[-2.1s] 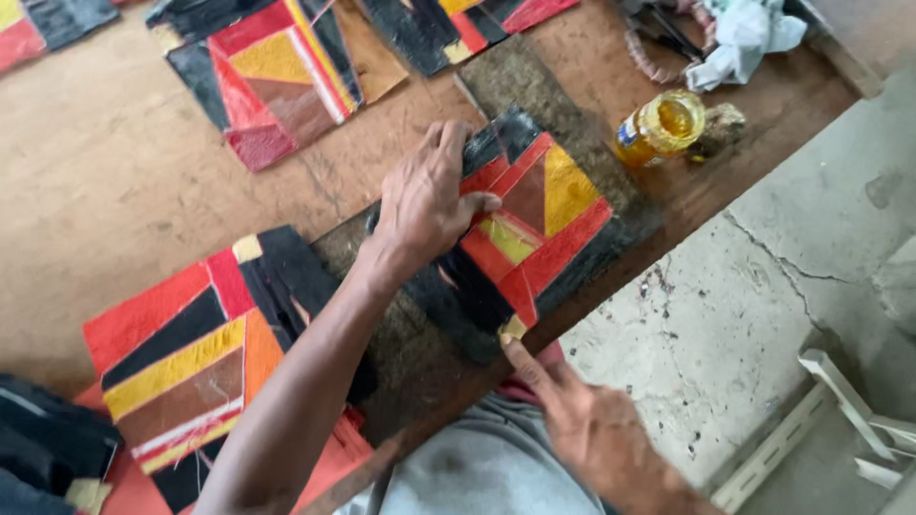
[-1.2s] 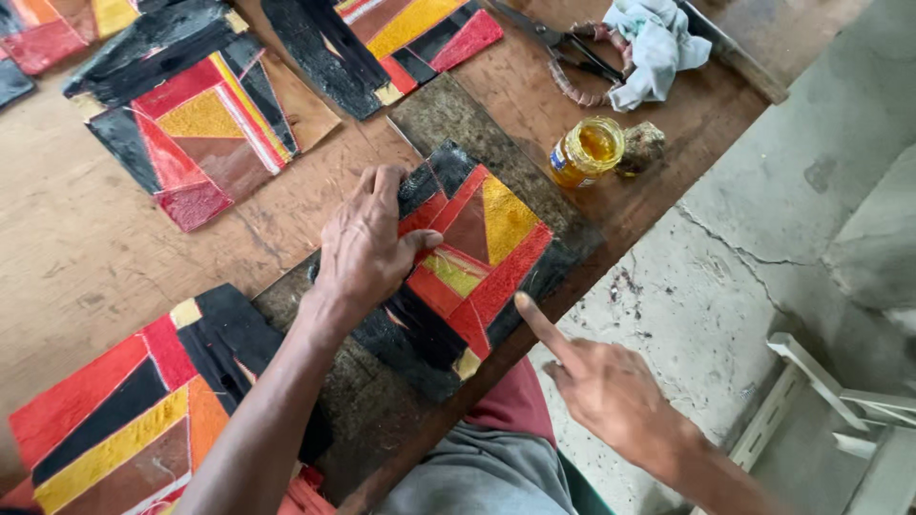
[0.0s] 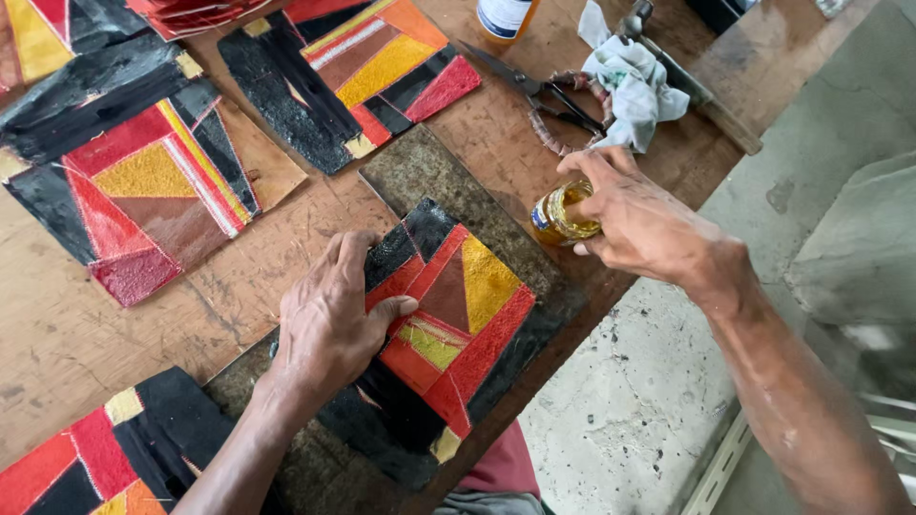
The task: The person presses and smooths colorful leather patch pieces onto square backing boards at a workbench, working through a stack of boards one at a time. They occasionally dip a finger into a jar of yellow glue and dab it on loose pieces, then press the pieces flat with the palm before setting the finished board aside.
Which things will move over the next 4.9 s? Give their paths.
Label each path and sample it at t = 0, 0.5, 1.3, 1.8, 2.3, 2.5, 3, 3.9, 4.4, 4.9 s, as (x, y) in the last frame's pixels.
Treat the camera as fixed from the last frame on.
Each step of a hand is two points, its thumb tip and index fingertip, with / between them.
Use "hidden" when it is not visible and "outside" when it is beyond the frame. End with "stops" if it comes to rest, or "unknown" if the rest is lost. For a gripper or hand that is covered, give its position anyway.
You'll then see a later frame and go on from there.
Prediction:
left hand: (413, 305)/(371, 247) (412, 296)/(371, 239) (418, 287)/(378, 231) (417, 285)/(379, 233) (409, 279)/(383, 233) (402, 278)/(382, 230) (563, 245)/(570, 182) (366, 373)/(303, 282) (365, 370)/(313, 304) (360, 381)/(338, 316)
right hand: (588, 261)/(568, 226) (731, 302)/(772, 205) (503, 456)/(483, 369) (495, 488)/(455, 406) (582, 377)/(580, 334) (619, 266)/(598, 202) (600, 240)/(573, 212) (483, 504)/(443, 407) (488, 502)/(456, 401) outside

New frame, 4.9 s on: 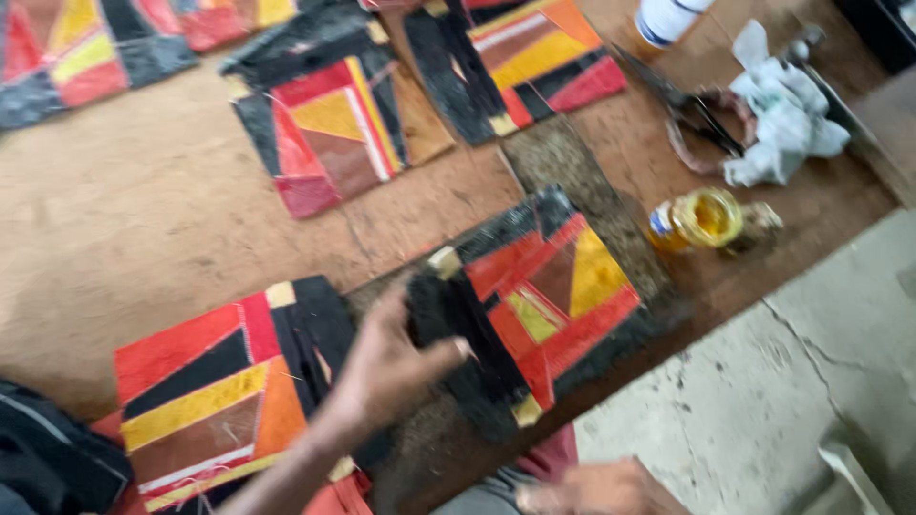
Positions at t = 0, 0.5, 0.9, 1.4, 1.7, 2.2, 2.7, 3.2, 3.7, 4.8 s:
red, black and yellow patchwork leather panel: (524, 308) (133, 137) (159, 190) (187, 216) stops
patchwork leather panel with orange patch and stripes: (243, 408) (243, 408) (243, 408) (243, 408) (243, 408) (380, 315) (474, 310) stops
small glass jar of yellow glue: (694, 222) (694, 222) (694, 222) (694, 222) (694, 222) (694, 222) (694, 222) (684, 261) (688, 263) (699, 229)
left hand: (467, 337)/(458, 275) outside (131, 87)/(150, 65) (170, 104)/(184, 69) (293, 322)/(279, 283) (266, 304)/(291, 251) (615, 272)/(628, 178) (654, 262)/(700, 229) (658, 266)/(712, 227) (638, 247)/(663, 168)
right hand: (549, 513)/(550, 512) (534, 414)/(489, 371) (446, 333)/(417, 286) (358, 312)/(309, 216) (347, 331)/(310, 225) (522, 321)/(573, 221) (667, 346)/(717, 272) (710, 338)/(713, 280) (696, 277)/(701, 292) outside

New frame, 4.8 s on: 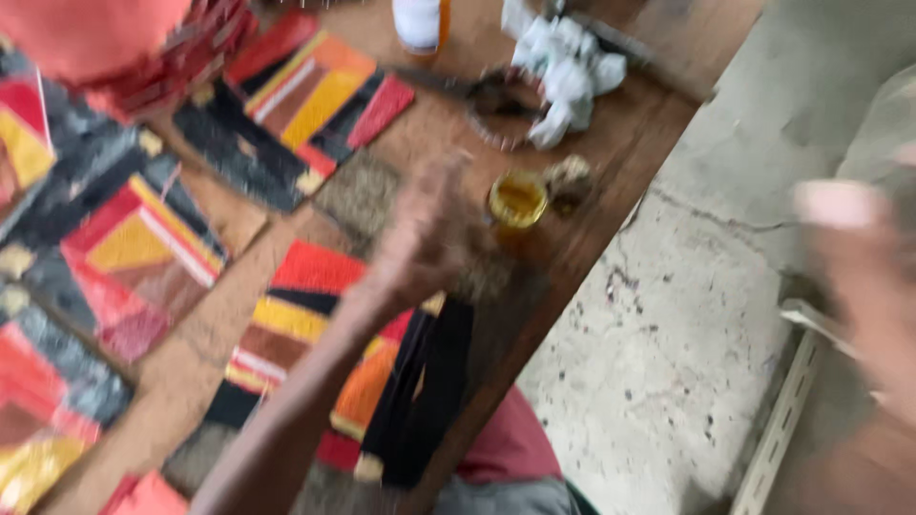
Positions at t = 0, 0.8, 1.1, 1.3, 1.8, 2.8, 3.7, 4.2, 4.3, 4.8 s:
patchwork leather panel with orange patch and stripes: (343, 365) (403, 328) (392, 329) (386, 331) (386, 331) (379, 332) (366, 341) stops
small glass jar of yellow glue: (517, 207) (517, 207) (517, 207) (517, 207) (517, 207) (517, 207) (517, 207) (517, 207) (531, 229) (528, 252)
left hand: (481, 236)/(463, 160) (404, 297)/(340, 210) (397, 300)/(355, 197) (397, 303)/(355, 201) (394, 292)/(351, 196) (414, 279)/(401, 216) (439, 294)/(429, 245) (513, 241)/(493, 163) (516, 237)/(524, 194) (513, 254)/(529, 216)
right hand: (740, 259)/(786, 216) (552, 394)/(527, 306) (548, 398)/(523, 314) (551, 406)/(516, 347) (537, 480)/(488, 391) (509, 468)/(473, 400) (520, 449)/(500, 393) (567, 346)/(549, 288) (589, 318)/(574, 259) (562, 267)/(554, 266)

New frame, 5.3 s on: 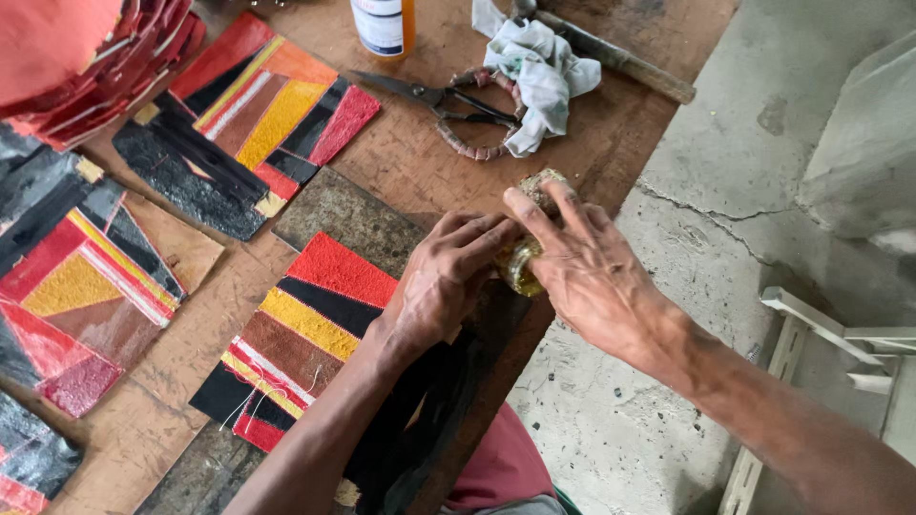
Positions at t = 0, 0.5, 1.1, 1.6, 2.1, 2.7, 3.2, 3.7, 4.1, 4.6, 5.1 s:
small glass jar of yellow glue: (522, 266) (509, 227) stops
left hand: (502, 272)/(524, 220) (497, 258)/(493, 191) (403, 352)/(402, 295) (410, 348)/(403, 298) (416, 333)/(411, 283) (418, 329)/(414, 281) (419, 331)/(412, 282) (417, 333)/(413, 284) (419, 332)/(417, 284) (413, 347)/(434, 279) (405, 347)/(411, 276)
right hand: (546, 273)/(559, 280) (705, 361)/(704, 247) (528, 433)/(486, 353) (471, 488)/(457, 365) outside/(408, 433) outside/(390, 484) (517, 476)/(454, 406) (533, 455)/(464, 408) (522, 513)/(454, 458) (551, 363)/(499, 306) (500, 494)/(454, 426)

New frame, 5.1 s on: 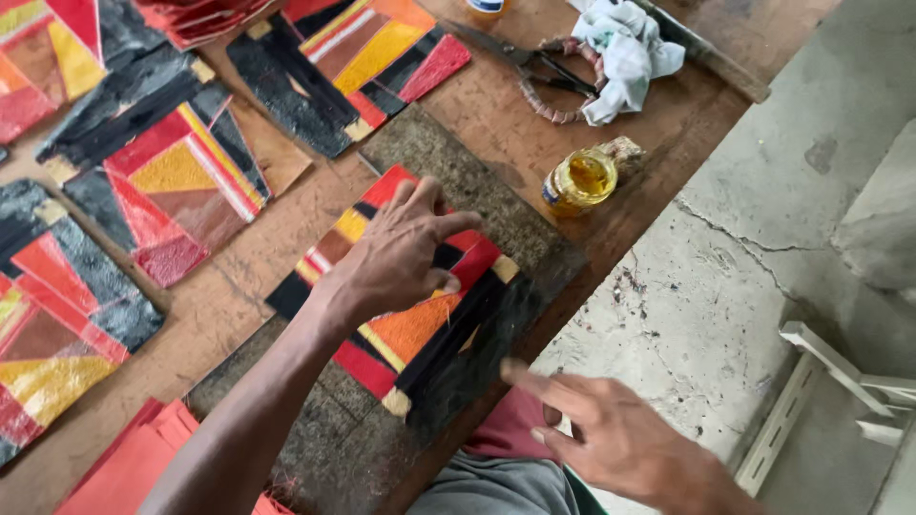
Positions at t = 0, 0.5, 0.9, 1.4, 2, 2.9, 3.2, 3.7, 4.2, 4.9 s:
patchwork leather panel with orange patch and stripes: (404, 300) (404, 300) (404, 300) (404, 300) (404, 300) (347, 372) (401, 314) (410, 315) stops
small glass jar of yellow glue: (578, 183) (578, 183) (591, 227) (600, 230) (582, 195) (580, 187) stops
left hand: (458, 290)/(476, 223) (506, 245)/(482, 163) (561, 234)/(602, 192) (569, 242)/(611, 194) (570, 228)/(576, 166) (322, 342)/(249, 292) (404, 276)/(358, 228) (414, 269)/(367, 221) (418, 258)/(375, 216) (419, 267)/(378, 215)
right hand: (531, 437)/(500, 364) (644, 267)/(643, 199) (644, 284)/(646, 239) (604, 249)/(613, 263) (720, 254)/(705, 212) (557, 436)/(537, 335) (564, 400)/(538, 303) (538, 424)/(513, 343) (504, 450)/(479, 356) (528, 405)/(523, 380)

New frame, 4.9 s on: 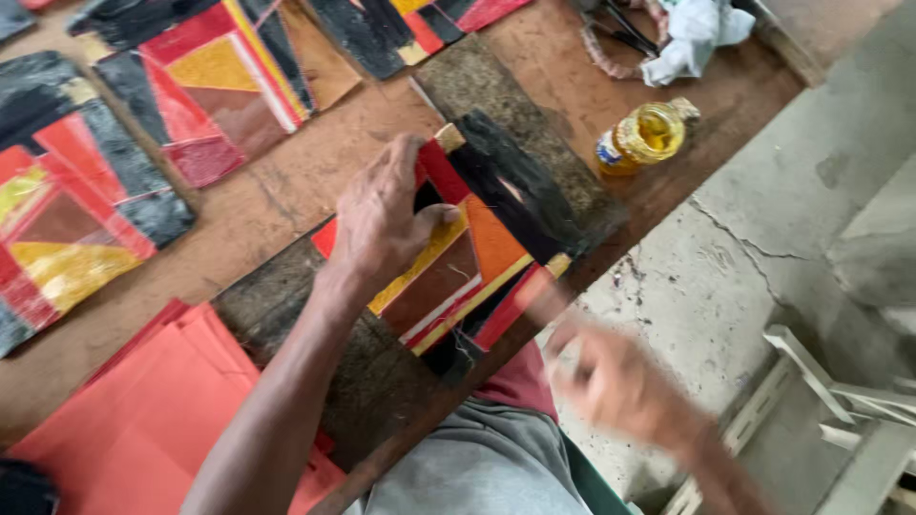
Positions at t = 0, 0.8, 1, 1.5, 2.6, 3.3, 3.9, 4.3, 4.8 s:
small glass jar of yellow glue: (640, 139) (640, 139) (640, 139) (640, 139) (644, 164) (662, 193) (640, 148) stops
left hand: (455, 208)/(423, 147) (452, 213)/(429, 133) (446, 223)/(447, 168) (443, 221)/(443, 177) (614, 190)/(655, 131) (620, 210)/(663, 166) (605, 180)/(626, 96) (464, 229)/(467, 182) (461, 249)/(462, 190)
right hand: (544, 360)/(540, 335) (561, 360)/(524, 277) (555, 369)/(531, 288) (539, 371)/(542, 305) (669, 307)/(688, 242) (664, 230)/(672, 151) (733, 304)/(772, 229) (566, 359)/(552, 275) (531, 399)/(508, 293)

